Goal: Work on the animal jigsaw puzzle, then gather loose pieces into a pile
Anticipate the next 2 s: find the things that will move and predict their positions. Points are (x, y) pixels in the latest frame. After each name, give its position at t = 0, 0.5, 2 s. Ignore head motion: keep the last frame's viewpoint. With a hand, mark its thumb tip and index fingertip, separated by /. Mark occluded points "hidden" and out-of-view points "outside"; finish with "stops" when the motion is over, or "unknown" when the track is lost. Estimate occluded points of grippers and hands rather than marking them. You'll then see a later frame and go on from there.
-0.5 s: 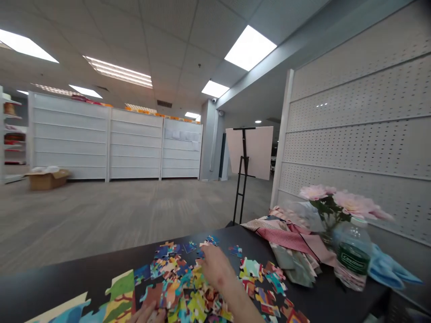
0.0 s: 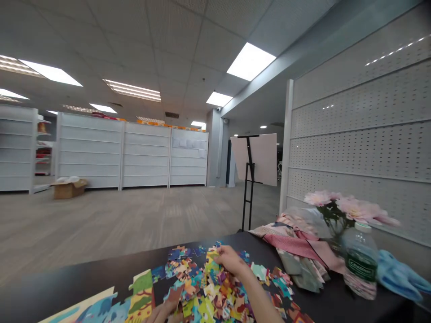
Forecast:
green and yellow puzzle piece: (213, 259) (181, 273) outside
right hand: (211, 255)/(213, 257) (183, 282)/(182, 259) (175, 287)/(173, 294)

